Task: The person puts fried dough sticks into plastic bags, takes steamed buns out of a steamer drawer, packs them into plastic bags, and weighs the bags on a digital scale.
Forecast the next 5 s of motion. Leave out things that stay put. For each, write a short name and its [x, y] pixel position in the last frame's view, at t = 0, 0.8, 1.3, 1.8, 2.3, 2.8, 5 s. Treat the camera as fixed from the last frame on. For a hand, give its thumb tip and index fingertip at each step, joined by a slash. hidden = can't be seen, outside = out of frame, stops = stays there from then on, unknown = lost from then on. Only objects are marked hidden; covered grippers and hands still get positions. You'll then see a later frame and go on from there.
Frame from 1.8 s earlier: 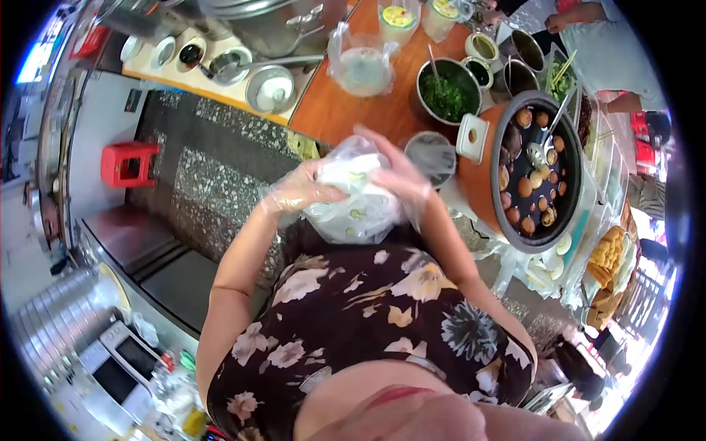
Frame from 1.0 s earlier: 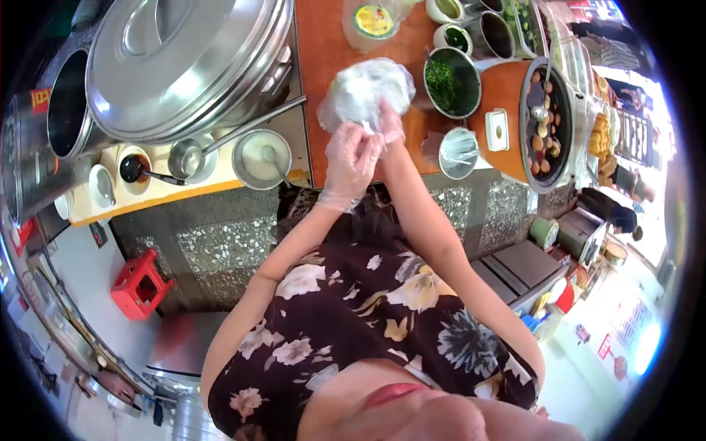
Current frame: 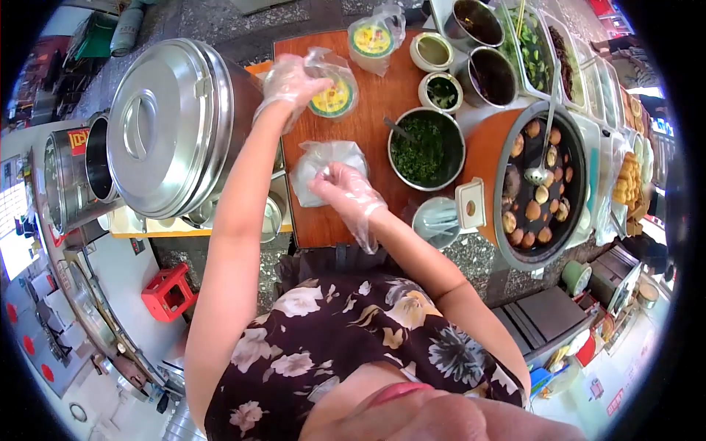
white plastic bag of food: [330, 171] [316, 89] [335, 78] [335, 78] [335, 78] hidden hidden
bagged cup with yellow lid: [330, 94] [305, 40] [300, 42] [300, 39] [300, 39] hidden hidden
left hand: [322, 76]/[293, 61] [308, 20]/[304, 29] [289, 9]/outside [341, 109]/[283, 88] [337, 99]/[300, 78] [385, 131]/[382, 118] unknown
right hand: [311, 181]/[318, 185] [321, 70]/[333, 61] [354, 242]/[375, 227] [375, 256]/[383, 246] [386, 248]/[391, 241] [363, 330]/[369, 326] unknown

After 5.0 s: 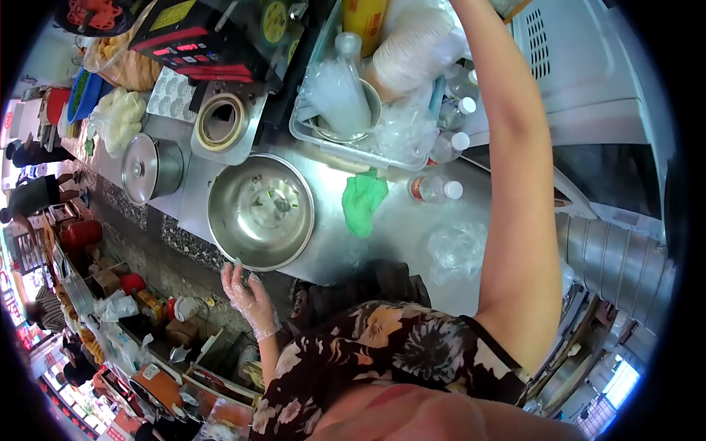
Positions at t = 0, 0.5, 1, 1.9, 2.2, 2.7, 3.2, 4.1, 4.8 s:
stack of paper bowls in plastic sleeve: [410, 53] [410, 53] [410, 53] [391, 55] [389, 55] [402, 31] [389, 51] stops

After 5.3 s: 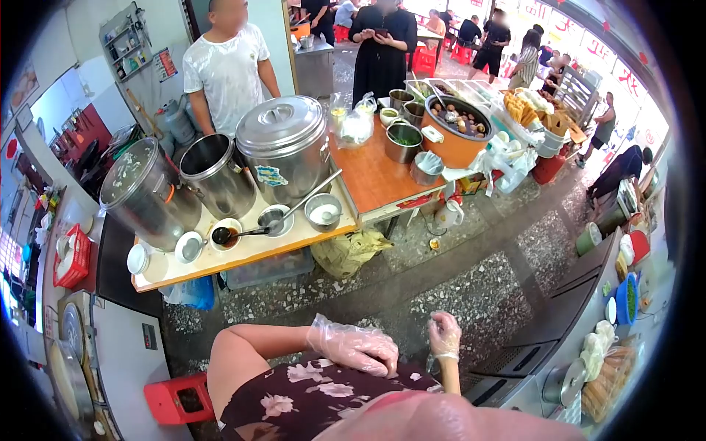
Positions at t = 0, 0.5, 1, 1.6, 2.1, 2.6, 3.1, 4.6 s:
left hand: [383, 376]/[384, 377] [387, 381]/[382, 379] [469, 291]/[482, 279] outside unknown
right hand: [431, 324]/[435, 319] [425, 326]/[429, 319] [503, 334]/[511, 322] outside outside outside outside [461, 426]/[467, 421]

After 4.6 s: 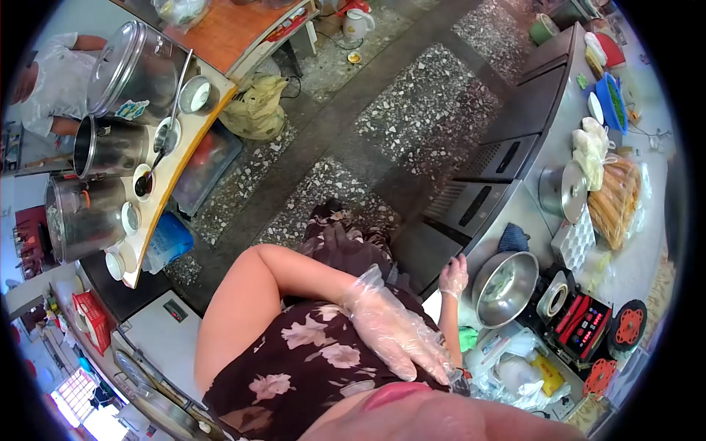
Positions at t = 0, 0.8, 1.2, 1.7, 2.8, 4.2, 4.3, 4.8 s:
left hand: [404, 382]/[445, 381] [422, 340]/[443, 346] [392, 361]/[422, 359] [355, 368]/[392, 352] [275, 277]/[269, 274] [287, 238]/[285, 234] [290, 240]/[287, 236] [283, 258]/[276, 253]
right hand: [449, 265]/[454, 257] [445, 253]/[447, 256] [441, 254]/[443, 260] [434, 257]/[440, 260] [372, 193]/[384, 186] [431, 260]/[441, 263] [430, 261]/[440, 264] [388, 204]/[397, 202]

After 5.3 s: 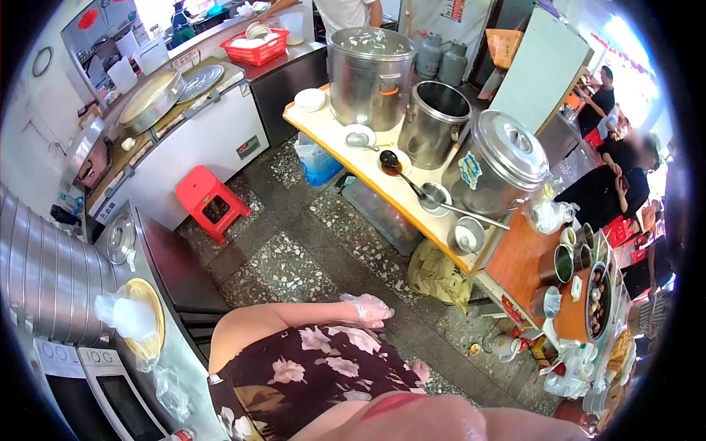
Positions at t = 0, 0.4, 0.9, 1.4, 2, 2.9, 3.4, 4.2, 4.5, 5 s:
clear plastic bag: hidden hidden hidden hidden hidden hidden [576, 393] [579, 411] [575, 419] [583, 410]
left hand: [380, 324]/[385, 314] [468, 333]/[473, 324] [528, 337]/[527, 334] [564, 310]/[561, 311] [572, 361]/[570, 366] [574, 401]/[573, 394] [576, 396]/[574, 392] [579, 408]/[578, 403] [583, 414]/[581, 414] [587, 395]/[589, 393]
right hand: [416, 363]/[413, 366] [422, 411]/[421, 413] [518, 368]/[514, 369] [566, 342]/[562, 343] [557, 386]/[554, 386] [565, 415]/[563, 415] [573, 409]/[572, 409] [585, 411]/[582, 413] [586, 412]/[583, 414] [595, 414]/[591, 416]

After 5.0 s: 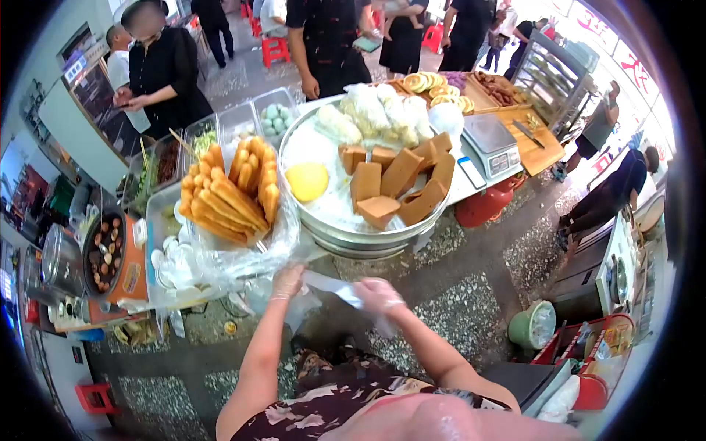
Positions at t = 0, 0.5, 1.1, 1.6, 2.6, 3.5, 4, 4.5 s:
clear plastic bag: [342, 290] [387, 310] [369, 273] [346, 258] [357, 280] [293, 317] [281, 301] [282, 274]
fried dough stick: hidden hidden hidden hidden hidden hidden [223, 193] [261, 173]
left hand: [302, 276]/[307, 267] [373, 292]/[386, 288] [371, 253]/[364, 252] [314, 251]/[307, 244] [342, 275]/[345, 281] [309, 312]/[311, 310] [256, 309]/[264, 307] [262, 286]/[267, 278]
right hand: [358, 285]/[361, 292] [410, 309]/[405, 318] [370, 279]/[387, 248] [366, 234]/[364, 249] [359, 259]/[367, 260] [326, 296]/[319, 276] [209, 207]/[219, 165] [269, 131]/[281, 113]

